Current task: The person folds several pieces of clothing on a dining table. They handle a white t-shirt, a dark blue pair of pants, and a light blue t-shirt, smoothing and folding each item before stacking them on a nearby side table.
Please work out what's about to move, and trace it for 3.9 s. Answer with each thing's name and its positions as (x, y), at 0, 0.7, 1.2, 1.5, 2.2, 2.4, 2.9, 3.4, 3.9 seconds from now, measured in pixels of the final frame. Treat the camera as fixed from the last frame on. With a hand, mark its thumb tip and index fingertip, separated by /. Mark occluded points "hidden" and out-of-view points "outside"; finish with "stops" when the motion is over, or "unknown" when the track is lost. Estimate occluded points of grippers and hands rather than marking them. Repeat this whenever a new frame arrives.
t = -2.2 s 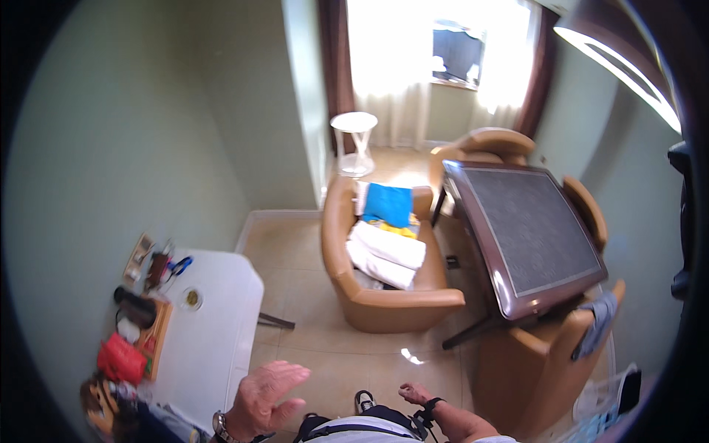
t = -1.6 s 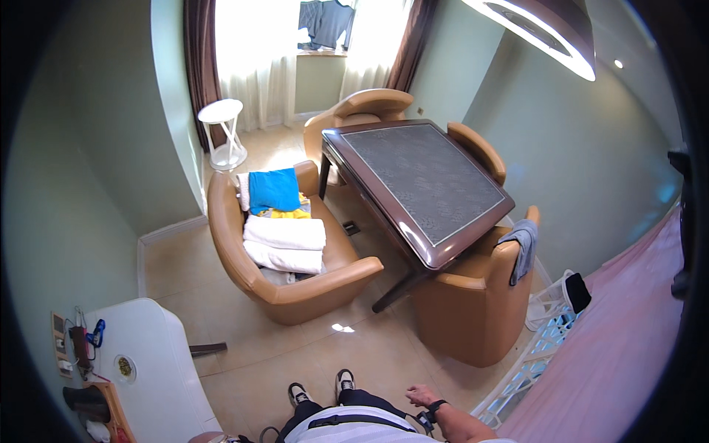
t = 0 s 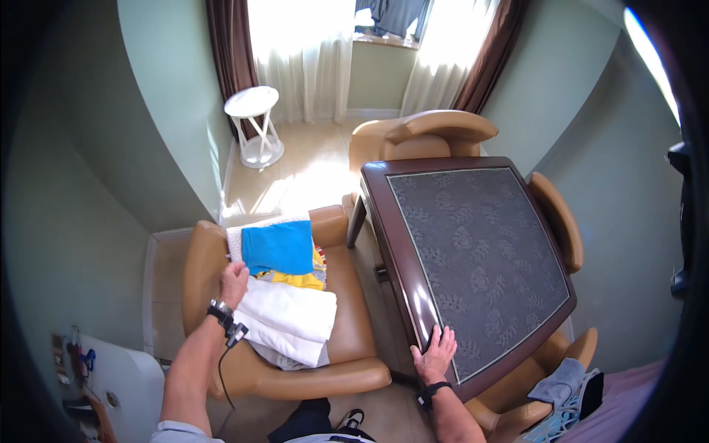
light blue polo t-shirt: (277, 247) (277, 249) (281, 274) (372, 291) (489, 308) (460, 308) (452, 309) (450, 305) (484, 298)
left hand: (246, 271)/(243, 265) (245, 250)/(243, 249) (266, 243)/(264, 240) (336, 213)/(331, 202) (437, 316)/(435, 309) (413, 341)/(411, 336) (407, 336)/(402, 323) (458, 337)/(462, 320) (459, 316)/(461, 305)
right hand: (415, 350)/(438, 328) (415, 352)/(439, 330) (409, 348)/(432, 324) (409, 343)/(424, 323) (467, 337)/(464, 335) (455, 345)/(459, 341) (461, 344)/(467, 342) (482, 307)/(485, 309) (461, 310)/(460, 299)

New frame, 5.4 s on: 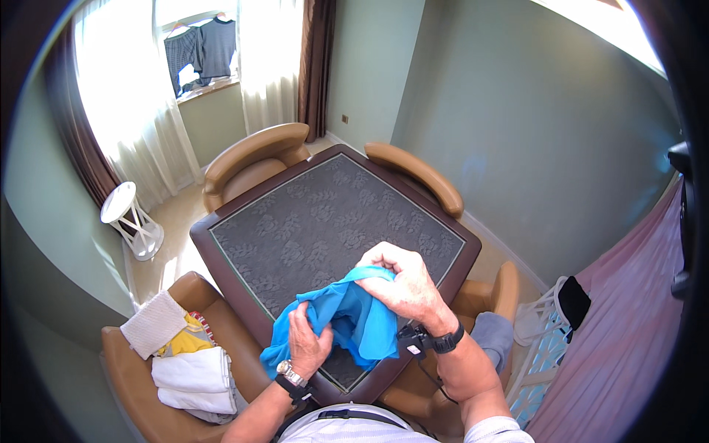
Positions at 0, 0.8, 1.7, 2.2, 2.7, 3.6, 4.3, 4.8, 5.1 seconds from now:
light blue polo t-shirt: (343, 313) (337, 307) (318, 319) (356, 284) (320, 285) (333, 291) (314, 303) (304, 311) (303, 314)
left hand: (322, 327)/(305, 302) (248, 332)/(250, 329) (147, 302)/(137, 290) (241, 228)/(244, 221) (231, 291)/(234, 293) (257, 329)/(259, 321) (326, 345)/(324, 331) (268, 351)/(269, 349) (266, 348)/(257, 332)
right hand: (361, 280)/(361, 269) (391, 261)/(395, 254) (464, 266)/(471, 260) (459, 182)/(465, 180) (370, 249)/(378, 236) (429, 300)/(430, 301) (325, 337)/(314, 330) (377, 292)/(377, 285) (362, 285)/(358, 266)

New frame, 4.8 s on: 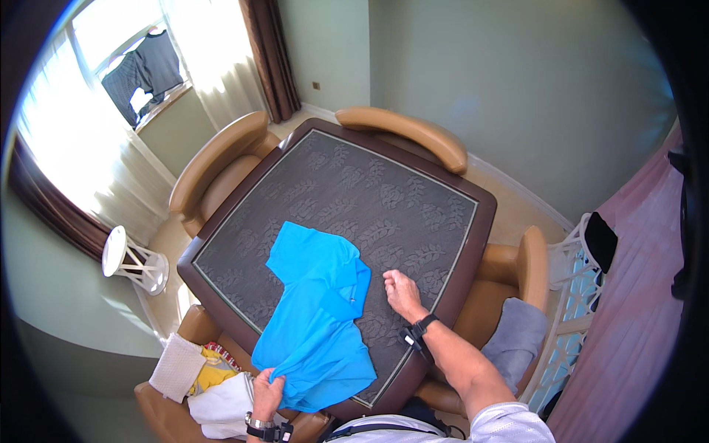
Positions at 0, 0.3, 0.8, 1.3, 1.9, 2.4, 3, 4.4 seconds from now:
light blue polo t-shirt: (315, 317) (315, 318) (314, 317) (313, 345) (347, 439) (337, 281) (329, 272) (329, 272)
left hand: (283, 376)/(284, 374) (282, 372)/(269, 358) (281, 356)/(278, 353) (225, 374)/(225, 369) (171, 428)/(155, 423) (241, 232)/(230, 219) (308, 349)/(299, 335) (300, 346)/(296, 339)
right hand: (386, 285)/(385, 277) (368, 279)/(358, 260) (352, 277)/(345, 269) (393, 275)/(390, 263) (523, 414)/(519, 395) (382, 165)/(393, 152) unknown

